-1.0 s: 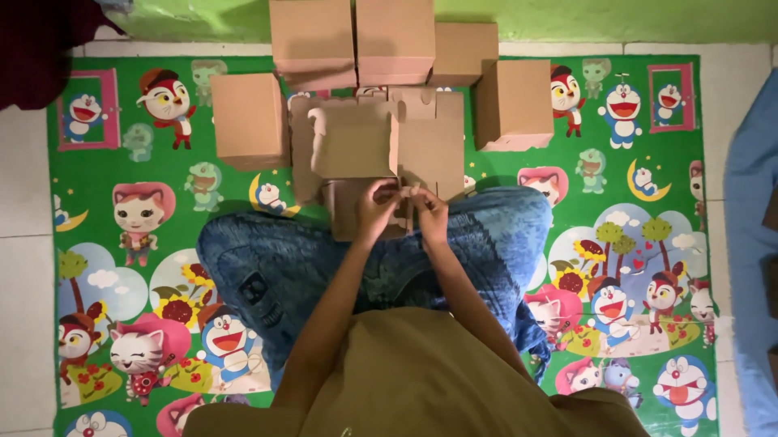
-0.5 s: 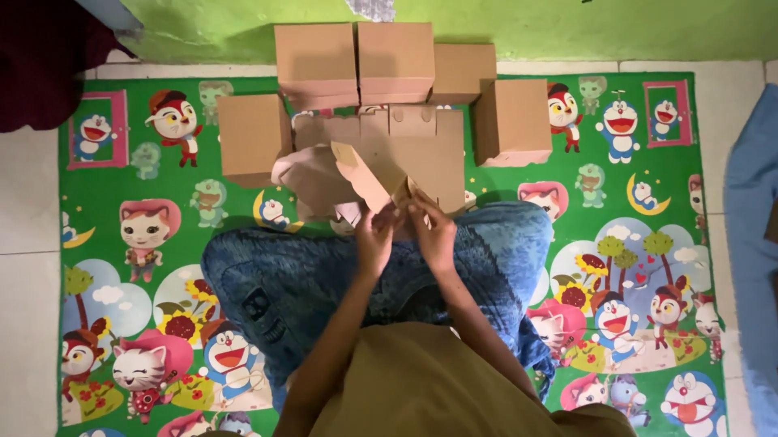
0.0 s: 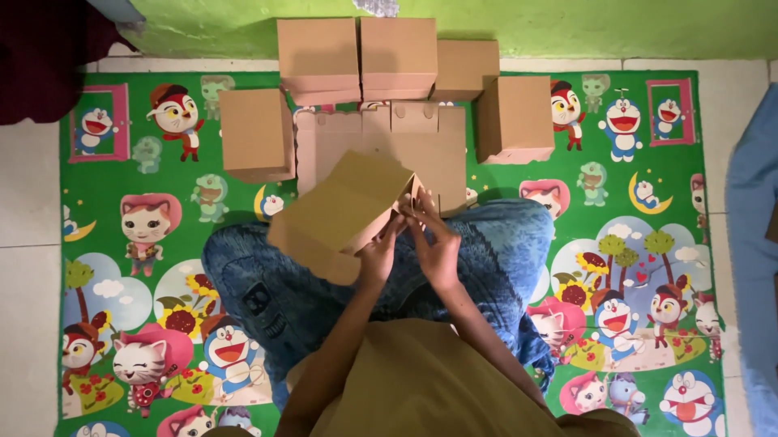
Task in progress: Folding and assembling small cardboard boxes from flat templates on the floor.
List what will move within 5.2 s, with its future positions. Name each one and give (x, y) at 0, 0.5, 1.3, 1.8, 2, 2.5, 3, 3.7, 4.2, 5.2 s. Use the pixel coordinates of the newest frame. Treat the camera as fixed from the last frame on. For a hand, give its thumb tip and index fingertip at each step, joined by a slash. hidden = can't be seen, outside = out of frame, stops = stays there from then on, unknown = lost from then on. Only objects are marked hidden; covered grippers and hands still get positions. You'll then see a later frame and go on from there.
partly folded brown cardboard box: (346, 212) (350, 231) (347, 225) (374, 163) (395, 166) (389, 170) (381, 159) (384, 175) (358, 182) (361, 181)
left hand: (401, 220)/(391, 203) (405, 227)/(389, 209) (408, 235)/(407, 220) (421, 210)/(410, 201) (424, 230)/(406, 212) (424, 239)/(421, 216) (354, 246)/(366, 228) (378, 215)/(379, 211) (365, 206)/(365, 202) (389, 203)/(389, 200)
right hand: (409, 219)/(403, 207) (418, 218)/(424, 213) (400, 243)/(413, 231) (400, 219)/(414, 214) (417, 200)/(426, 205) (416, 197)/(428, 199) (440, 139)/(450, 129) (387, 208)/(393, 218) (405, 212)/(406, 218) (396, 208)/(395, 211)

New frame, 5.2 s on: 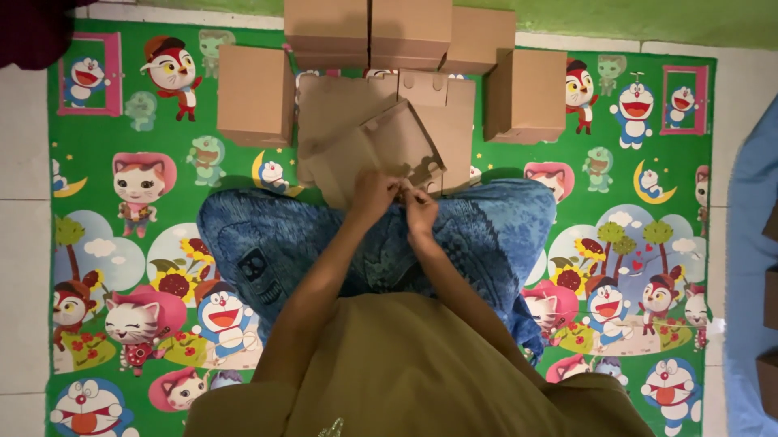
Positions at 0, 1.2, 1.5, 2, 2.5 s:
partly folded brown cardboard box: (371, 158) (362, 162) (383, 146) (383, 135) (390, 156)
left hand: (399, 183)/(399, 179) (384, 188)/(384, 189) (390, 177)/(384, 182) (357, 170)/(336, 158) (363, 193)/(357, 178)
right hand: (405, 188)/(404, 191) (416, 187)/(415, 166) (418, 187)/(421, 181) (419, 175)/(437, 159) (421, 191)/(431, 174)

